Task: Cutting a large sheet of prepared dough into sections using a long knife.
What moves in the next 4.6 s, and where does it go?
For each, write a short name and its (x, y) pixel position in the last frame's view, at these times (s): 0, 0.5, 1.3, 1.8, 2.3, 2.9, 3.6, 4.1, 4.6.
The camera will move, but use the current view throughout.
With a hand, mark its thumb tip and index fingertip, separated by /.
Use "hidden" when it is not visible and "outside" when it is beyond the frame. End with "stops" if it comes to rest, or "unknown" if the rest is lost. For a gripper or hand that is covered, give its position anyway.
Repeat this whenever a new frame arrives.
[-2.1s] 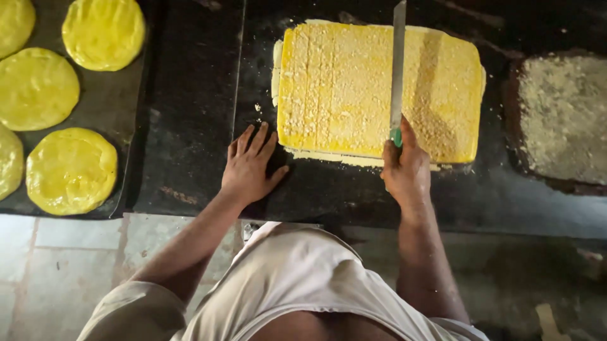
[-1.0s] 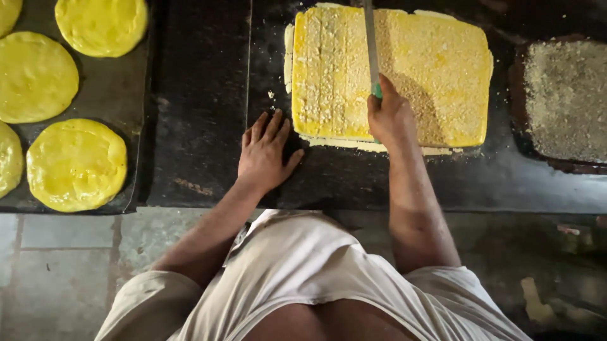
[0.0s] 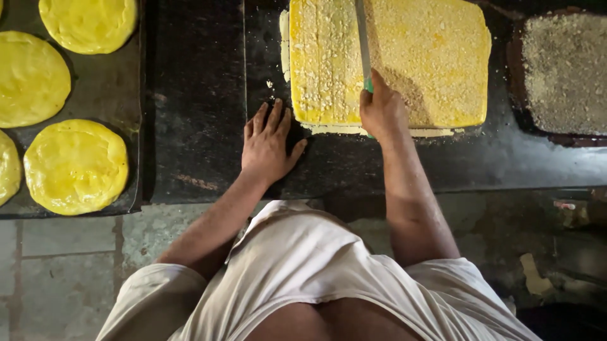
long knife with green handle: (365, 53) (367, 72) (365, 83) (363, 85) (361, 82) (357, 80) (356, 84) (353, 95) (354, 102)
left hand: (303, 143)/(285, 108) (308, 143)/(290, 110) (305, 139)/(288, 104) (302, 139)/(286, 103) (299, 134)/(283, 96) (296, 132)/(279, 94) (293, 128)/(277, 90) (293, 127)/(275, 89) (292, 124)/(272, 87)
right hand: (365, 91)/(375, 68) (367, 110)/(376, 86) (363, 122)/(375, 99) (360, 121)/(370, 98) (356, 116)/(367, 92) (352, 116)/(363, 92) (350, 116)/(363, 94) (350, 130)/(361, 105) (350, 140)/(358, 114)

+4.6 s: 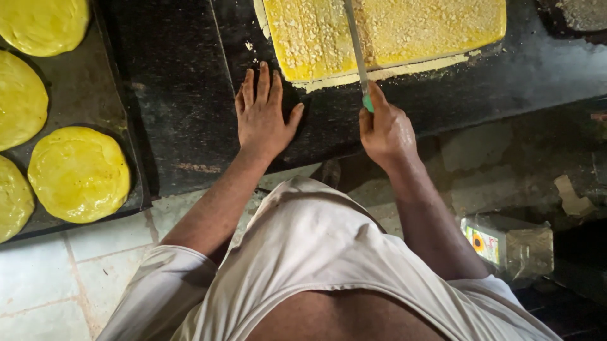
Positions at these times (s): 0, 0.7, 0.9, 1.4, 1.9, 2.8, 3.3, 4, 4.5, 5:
long knife with green handle: (361, 68) (359, 80) (359, 83) (421, 41) (462, 44) (443, 75) (440, 80) (435, 81) (437, 78) (431, 84)
left hand: (300, 106)/(273, 72) (296, 104)/(269, 69) (296, 103)/(269, 69) (295, 104)/(267, 70) (366, 160)/(361, 127) (390, 156)/(385, 119) (391, 149)/(376, 114) (388, 147)/(377, 103) (384, 144)/(372, 101) (353, 141)/(334, 100)
right hand: (364, 111)/(369, 80) (364, 125)/(370, 93) (363, 128)/(370, 96) (406, 87)/(427, 51) (445, 113)/(457, 83) (445, 137)/(444, 104) (446, 139)/(443, 106) (442, 139)/(437, 107) (442, 139)/(437, 107) (435, 148)/(432, 116)

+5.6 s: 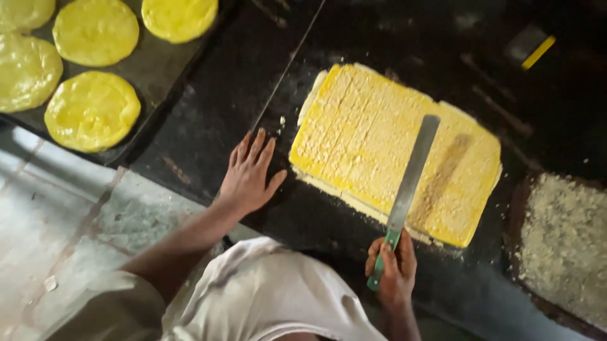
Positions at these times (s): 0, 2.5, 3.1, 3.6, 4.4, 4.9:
long knife with green handle: (403, 202) hidden (340, 126) (427, 191) (489, 234) (496, 244)
left hand: (284, 172)/(270, 138) (282, 178)/(271, 151) (260, 159)/(249, 133) (275, 159)/(266, 135) (279, 163)/(272, 137) (283, 163)/(276, 138)

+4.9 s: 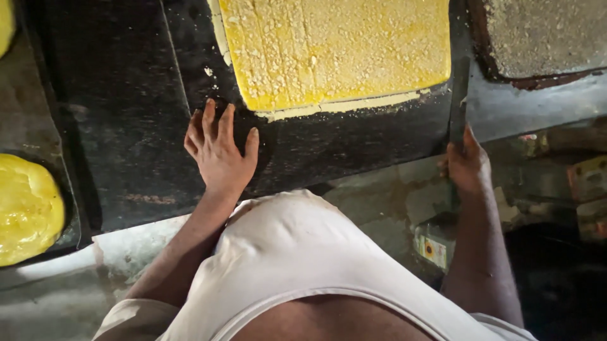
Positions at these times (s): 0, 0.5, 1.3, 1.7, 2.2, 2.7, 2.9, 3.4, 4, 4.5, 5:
long knife with green handle: (457, 118) (458, 115) (451, 117) (450, 114) (446, 125) (424, 127) (410, 130) (385, 131) (363, 132) (355, 133) (336, 136)
left hand: (253, 131)/(230, 105) (257, 128)/(233, 102) (260, 129)/(242, 104) (260, 128)/(242, 101) (263, 126)/(244, 98) (264, 125)/(245, 95) (265, 125)/(244, 95) (270, 122)/(244, 90) (277, 117)/(257, 87) (277, 118)/(257, 88) (286, 116)/(263, 84)
right hand: (451, 147)/(465, 125) (451, 141)/(466, 117) (447, 143)/(462, 122) (446, 136)/(463, 114) (437, 155)/(455, 132) (419, 156)/(436, 131) (405, 156)/(422, 130) (381, 155)/(399, 127) (363, 155)/(377, 125) (355, 156)/(370, 124) (338, 159)/(349, 123)

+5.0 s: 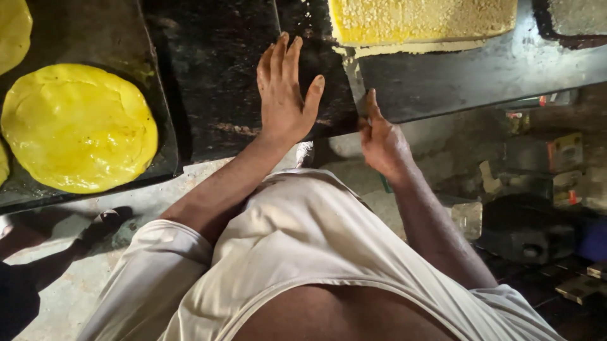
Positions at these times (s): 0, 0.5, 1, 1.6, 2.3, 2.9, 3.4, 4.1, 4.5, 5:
long knife with green handle: (360, 99) (335, 105) (326, 83) (417, 74) (492, 52) (492, 33) (484, 41) (478, 37) (468, 35) (451, 35)
thin pale strip of dough: (419, 47) (419, 47) (419, 47) (419, 47) (419, 47) (419, 47) (419, 47) outside outside outside
left hand: (321, 77)/(296, 39) (315, 80)/(287, 42) (309, 77)/(281, 40) (290, 62)/(261, 22) (252, 21)/outside (240, 2)/outside (235, 2)/outside (235, 6)/outside (237, 9)/outside (239, 8)/outside
right hand: (363, 123)/(374, 85) (341, 130)/(351, 93) (344, 124)/(338, 91) (428, 103)/(428, 90) (511, 76)/(511, 68) (514, 54)/(517, 44) (509, 62)/(509, 52) (508, 53)/(508, 47) (502, 53)/(501, 45) (486, 51)/(483, 41)

